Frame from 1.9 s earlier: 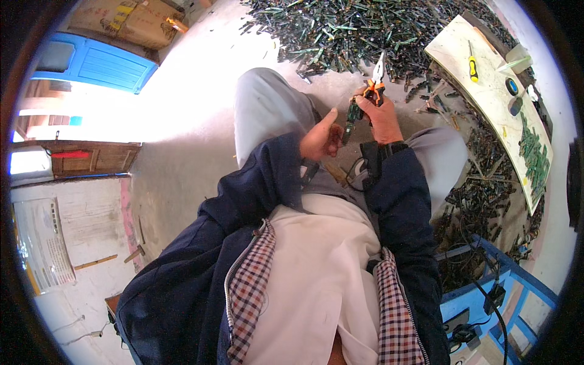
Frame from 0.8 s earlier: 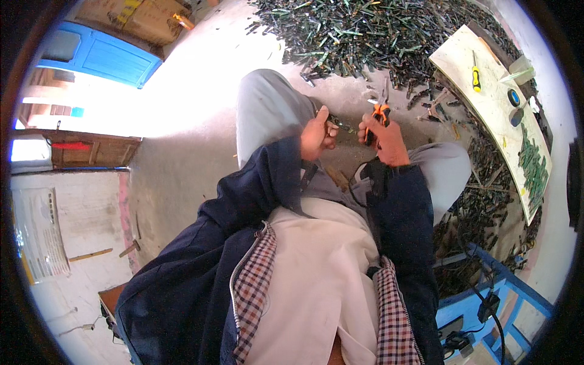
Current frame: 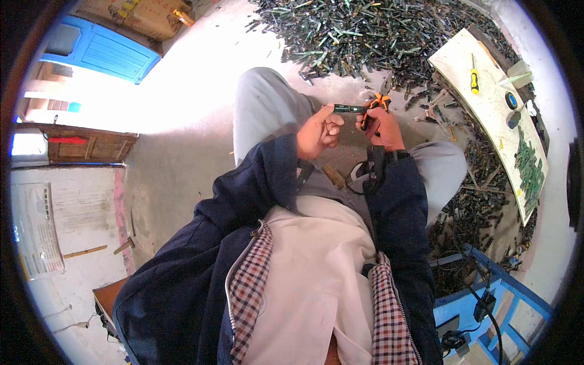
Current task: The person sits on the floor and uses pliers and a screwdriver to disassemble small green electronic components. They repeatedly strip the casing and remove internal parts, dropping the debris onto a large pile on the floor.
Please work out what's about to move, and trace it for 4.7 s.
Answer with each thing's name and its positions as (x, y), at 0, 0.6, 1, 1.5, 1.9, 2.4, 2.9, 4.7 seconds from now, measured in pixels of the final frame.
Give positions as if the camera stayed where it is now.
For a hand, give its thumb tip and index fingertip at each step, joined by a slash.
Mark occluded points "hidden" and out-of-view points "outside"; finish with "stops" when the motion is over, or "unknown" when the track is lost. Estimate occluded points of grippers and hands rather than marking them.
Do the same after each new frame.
orange and black pliers: (380, 100) (380, 100) (383, 100) (387, 98) (381, 97) (380, 97) (380, 102) (341, 138)
green and black circuit board strip: (349, 109) (349, 114) (353, 115) (355, 119) (354, 125) (351, 130) (352, 132) (345, 117)
left hand: (330, 104)/(340, 123) (335, 111)/(337, 130) (346, 120)/(344, 138) (346, 128)/(342, 143) (347, 132)/(346, 141) (348, 127)/(351, 137) (351, 131)/(350, 145) (336, 115)/(348, 128)
right hand: (371, 109)/(366, 105) (372, 110)/(368, 107) (370, 106)/(367, 105) (372, 106)/(372, 103) (370, 108)/(368, 106) (368, 111)/(367, 107) (369, 114)/(370, 117) (344, 156)/(347, 128)

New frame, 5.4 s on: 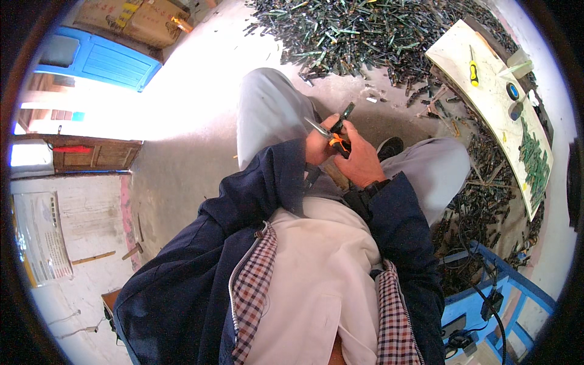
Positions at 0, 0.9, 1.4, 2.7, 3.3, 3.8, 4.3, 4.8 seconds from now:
orange and black pliers: (335, 140) (336, 137) (369, 124) (349, 152) (350, 153) (352, 149) (356, 149) (357, 151)
right hand: (340, 154)/(348, 120) (340, 153)/(341, 126) (366, 137)/(355, 121) (354, 163)/(334, 157) (353, 162)/(336, 160) (359, 157)/(338, 156) (365, 155)/(344, 157) (360, 158)/(348, 162)

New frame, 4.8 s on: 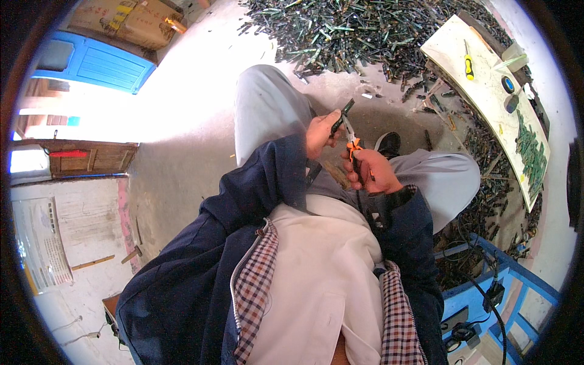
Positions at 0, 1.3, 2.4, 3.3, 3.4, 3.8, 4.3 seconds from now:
orange and black pliers: (354, 146) (369, 147) (363, 148) (374, 144) (373, 143) (370, 145) (370, 147)
green and black circuit board strip: (341, 117) (346, 114) (352, 109) (356, 116) (356, 114) (355, 113) (350, 117)
left hand: (338, 112)/(342, 127) (337, 91)/(339, 104) (337, 103)/(333, 118) (345, 111)/(338, 129) (347, 110)/(339, 132) (342, 109)/(337, 134) (336, 98)/(331, 119)
right hand: (357, 154)/(346, 157) (379, 153)/(361, 159) (362, 163)/(358, 159) (377, 153)/(371, 160) (377, 153)/(371, 161) (372, 159)/(378, 151) (372, 160)/(369, 164)

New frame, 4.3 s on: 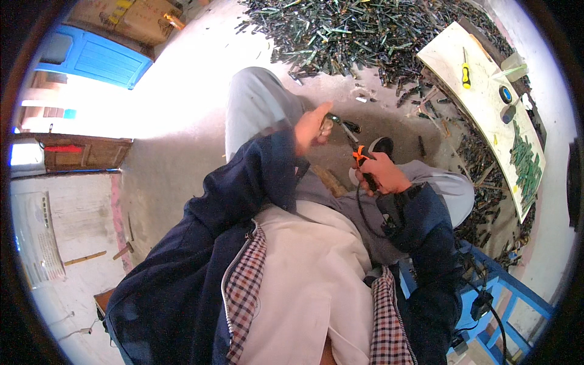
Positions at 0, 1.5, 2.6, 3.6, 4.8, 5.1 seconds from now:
orange and black pliers: (360, 153) (357, 147) (359, 152) (363, 149) (369, 133) (365, 135)
green and black circuit board strip: (341, 122) (341, 114) (341, 120) (330, 112) stops
left hand: (328, 102)/(322, 123) (335, 106)/(342, 131) (334, 105)/(333, 122) (327, 103)/(328, 126) stops
right hand: (362, 166)/(359, 170) (357, 163)/(354, 157) (367, 162)/(353, 166) (364, 166)/(359, 154) (383, 141)/(383, 115) (376, 141)/(379, 121)

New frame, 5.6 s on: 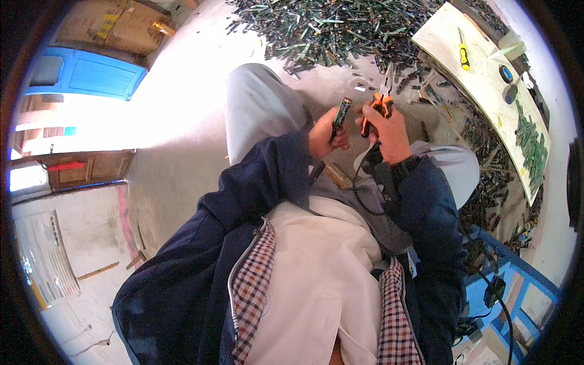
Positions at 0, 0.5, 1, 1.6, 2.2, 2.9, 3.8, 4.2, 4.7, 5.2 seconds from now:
orange and black pliers: (382, 99) (367, 92) (357, 107) (398, 102) (376, 83) (368, 100) (345, 137) (347, 136) stops
green and black circuit board strip: (340, 116) (341, 122) (347, 115) (338, 119) (341, 115) (332, 106) (334, 104) (331, 103) (334, 105) (335, 106)
left hand: (342, 104)/(341, 127) (348, 113)/(348, 127) (333, 105)/(343, 127) (340, 102)/(343, 126) (340, 107)/(342, 128) (331, 104)/(340, 116) (330, 101)/(334, 113) (329, 99)/(333, 116) (327, 98)/(326, 124) (330, 101)/(326, 125)
right hand: (366, 108)/(365, 111) (352, 103)/(352, 102) (351, 122)/(348, 108) (377, 102)/(377, 107) (356, 91)/(361, 90) (362, 107)/(354, 108) (351, 150)/(332, 151) (358, 142)/(334, 147) (364, 143)/(341, 145) (359, 148)/(348, 158)

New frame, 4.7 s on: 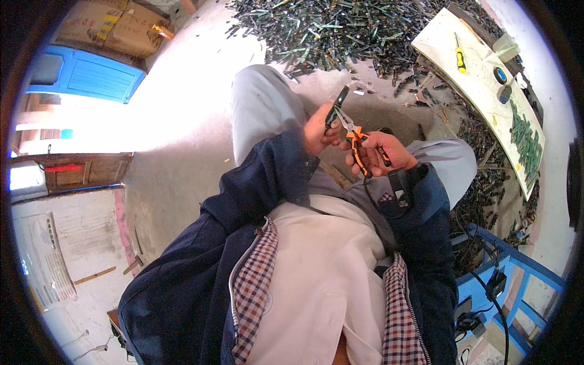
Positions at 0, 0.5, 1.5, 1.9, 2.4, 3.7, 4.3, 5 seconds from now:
orange and black pliers: (356, 136) (354, 138) (361, 142) (360, 144) (376, 123) (456, 61) stops
green and black circuit board strip: (337, 107) (338, 108) (338, 117) (339, 119) (335, 111) (333, 109) (328, 107) (335, 109)
yellow and black screwdriver: (460, 56) (460, 56) (460, 56) (460, 56) (460, 56) (460, 56) (460, 52) (401, 108)
left hand: (330, 101)/(330, 125) (333, 103)/(330, 126) (334, 110)/(331, 133) (336, 114)/(335, 133) (333, 106)/(330, 127) (330, 104)/(328, 125) (325, 102)/(326, 123) (333, 105)/(333, 124)
right hand: (367, 142)/(345, 145) (362, 148)/(351, 158) (370, 146)/(358, 157) (367, 154)/(358, 160) (379, 133)/(367, 135) (450, 60)/(465, 65) (463, 60)/(468, 69) (432, 112)/(427, 108)

